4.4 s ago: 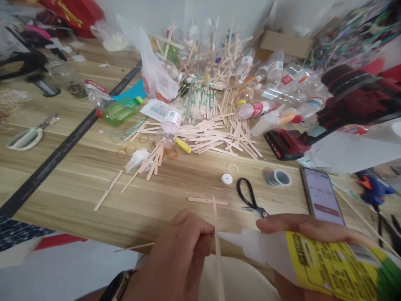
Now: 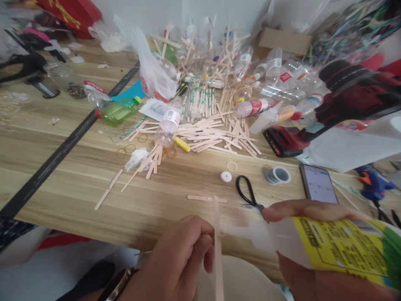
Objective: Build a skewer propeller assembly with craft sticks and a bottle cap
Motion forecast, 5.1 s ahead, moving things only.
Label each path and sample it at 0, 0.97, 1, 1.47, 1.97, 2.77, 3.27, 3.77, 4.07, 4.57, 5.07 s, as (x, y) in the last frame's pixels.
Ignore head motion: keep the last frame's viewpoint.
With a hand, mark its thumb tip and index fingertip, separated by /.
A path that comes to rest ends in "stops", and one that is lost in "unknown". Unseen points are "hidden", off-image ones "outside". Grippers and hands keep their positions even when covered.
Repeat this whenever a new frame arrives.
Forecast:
glue bottle with yellow label: hidden hidden hidden (342, 213) (301, 192) (291, 192) stops
bamboo skewer with craft stick blade: (218, 238) (216, 247) (216, 246) (215, 226) (212, 214) (198, 210) (207, 211) (213, 210) (214, 211) (214, 212) (216, 218)
wooden craft stick: (207, 199) (207, 199) (207, 199) (207, 199) (207, 199) (206, 200) (216, 186) (216, 190) (214, 192) (213, 196) (214, 204)
left hand: (205, 231)/(210, 261) (211, 235)/(206, 268) (210, 233)/(204, 267) (211, 217)/(204, 246) (207, 207)/(207, 227) (194, 204)/(190, 226) (202, 201)/(199, 221) (209, 199)/(207, 218) (209, 200)/(206, 219) (210, 201)/(209, 219) (211, 211)/(209, 226)

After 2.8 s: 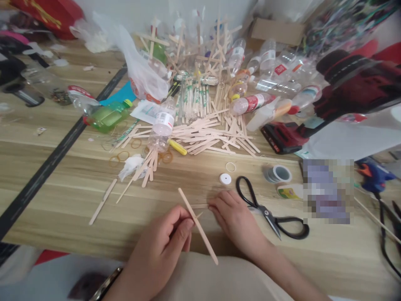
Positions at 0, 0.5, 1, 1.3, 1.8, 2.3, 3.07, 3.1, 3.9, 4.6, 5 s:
bamboo skewer with craft stick blade: (197, 222) (207, 223) (213, 222) (213, 223) (214, 224) (216, 230) (217, 242) (217, 242) (219, 246) (220, 244) (213, 243)
wooden craft stick: (206, 207) (215, 194) (214, 199) (212, 201) (211, 206) (213, 218) (212, 229) (212, 229) (220, 236) (219, 235) (213, 232)
left hand: (192, 216)/(189, 241) (201, 212)/(199, 234) (208, 210)/(207, 231) (208, 211)/(206, 231) (209, 212)/(209, 231) (210, 224)/(209, 239) (212, 235)/(210, 255) (212, 235)/(211, 256) (210, 241)/(211, 261) (210, 233)/(212, 253) (208, 230)/(207, 250)
right hand: (211, 203)/(206, 208) (221, 202)/(218, 206) (220, 208)/(222, 212) (220, 208)/(220, 214) (221, 211)/(219, 218) (220, 218)/(222, 228) (221, 233)/(224, 243) (221, 233)/(225, 243) (222, 237)/(225, 252) (224, 231)/(227, 243) (221, 230)/(221, 240)

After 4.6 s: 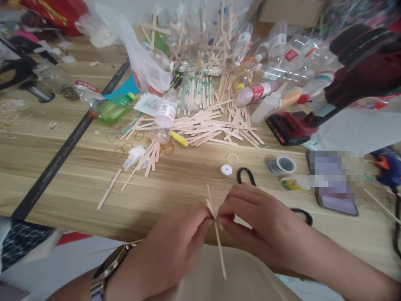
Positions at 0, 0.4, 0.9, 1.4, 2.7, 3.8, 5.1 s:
bamboo skewer with craft stick blade: (217, 227) (210, 227) (216, 234) (212, 222) (209, 193) (200, 192) (202, 199)
wooden craft stick: (215, 217) (209, 216) (215, 223) (213, 217) (213, 198) (202, 194) (201, 193)
left hand: (207, 217)/(208, 236) (205, 214)/(204, 233) (213, 222)/(207, 245) (206, 212)/(206, 229) (202, 194)/(202, 192) (203, 189)/(201, 193) (205, 190)/(202, 201)
right hand: (220, 215)/(223, 226) (218, 214)/(218, 224) (218, 227)/(224, 242) (218, 214)/(219, 226) (210, 192)/(210, 199) (199, 200)/(197, 200) (205, 199)/(205, 210)

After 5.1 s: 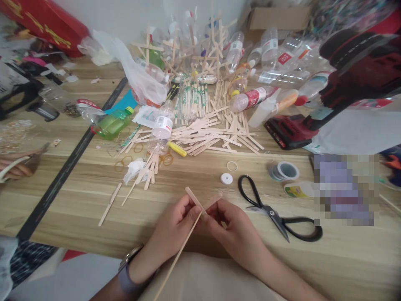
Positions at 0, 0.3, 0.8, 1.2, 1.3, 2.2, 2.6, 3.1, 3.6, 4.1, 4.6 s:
bamboo skewer with craft stick blade: (201, 213) (201, 213) (202, 213) (198, 208) (197, 208) (205, 213) (206, 212) (194, 198) (192, 203) (207, 171) (194, 198)
wooden craft stick: (200, 207) (200, 207) (199, 202) (199, 206) (199, 206) (202, 205) (204, 204) (193, 192) (191, 197) (204, 164) (197, 195)
left hand: (204, 204)/(201, 214) (203, 204)/(203, 211) (204, 203)/(202, 214) (198, 198)/(196, 209) (197, 199)/(196, 210) (203, 203)/(205, 212) (204, 201)/(205, 211) (195, 191)/(194, 198) (194, 197)/(194, 204) (182, 184)/(184, 181) (124, 229)/(138, 220)
right hand: (204, 214)/(204, 225) (207, 213)/(206, 223) (208, 211)/(207, 219) (231, 207)/(227, 217) (235, 203)/(231, 212) (210, 210)/(207, 217) (211, 208)/(210, 214) (197, 198)/(197, 204) (192, 205)/(193, 209) (207, 172)/(207, 176) (201, 194)/(198, 201)

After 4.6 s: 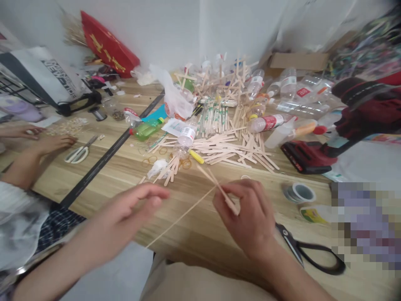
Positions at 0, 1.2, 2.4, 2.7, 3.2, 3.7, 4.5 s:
bamboo skewer with craft stick blade: (215, 187) (199, 224) (208, 228) (209, 226) (213, 223) (217, 227) (220, 227)
wooden craft stick: (217, 186) (194, 223) (203, 221) (205, 218) (209, 214) (213, 219) (215, 222)
left hand: (162, 197)/(166, 199) (201, 222)/(197, 234) (210, 226)/(203, 234) (220, 221)/(204, 231) (218, 216)/(208, 230) (220, 223)/(210, 233) (232, 225)/(213, 234)
right hand: (220, 186)/(219, 189) (206, 217)/(195, 219) (213, 221)/(212, 232) (215, 220)/(213, 232) (220, 217)/(212, 221) (222, 218)/(218, 226) (225, 218)/(221, 229)

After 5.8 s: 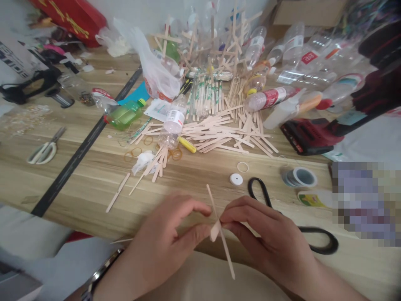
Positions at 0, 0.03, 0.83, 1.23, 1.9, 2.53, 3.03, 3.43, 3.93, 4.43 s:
bamboo skewer with craft stick blade: (221, 229) (220, 229) (218, 222) (221, 214) (218, 226) (220, 233) (216, 235) (214, 232) (214, 240) (213, 246)
wooden craft stick: (216, 230) (216, 229) (214, 215) (222, 206) (219, 213) (221, 218) (214, 220) (217, 224) (220, 236) (218, 241)
left hand: (210, 225)/(212, 221) (210, 226)/(210, 218) (191, 229)/(185, 244) (190, 200)/(195, 192) (206, 216)/(214, 228) (208, 222)/(217, 235) (208, 223)/(212, 240) (212, 221)/(214, 235) (225, 227)/(215, 240) (225, 232)/(212, 242)
right hand: (230, 218)/(221, 228) (230, 218)/(221, 228) (224, 212)/(220, 222) (225, 206)/(225, 215) (221, 214)/(222, 224) (224, 219)/(223, 234) (226, 226)/(217, 231) (226, 220)/(215, 229) (232, 228)/(214, 237) (229, 235)/(213, 248)

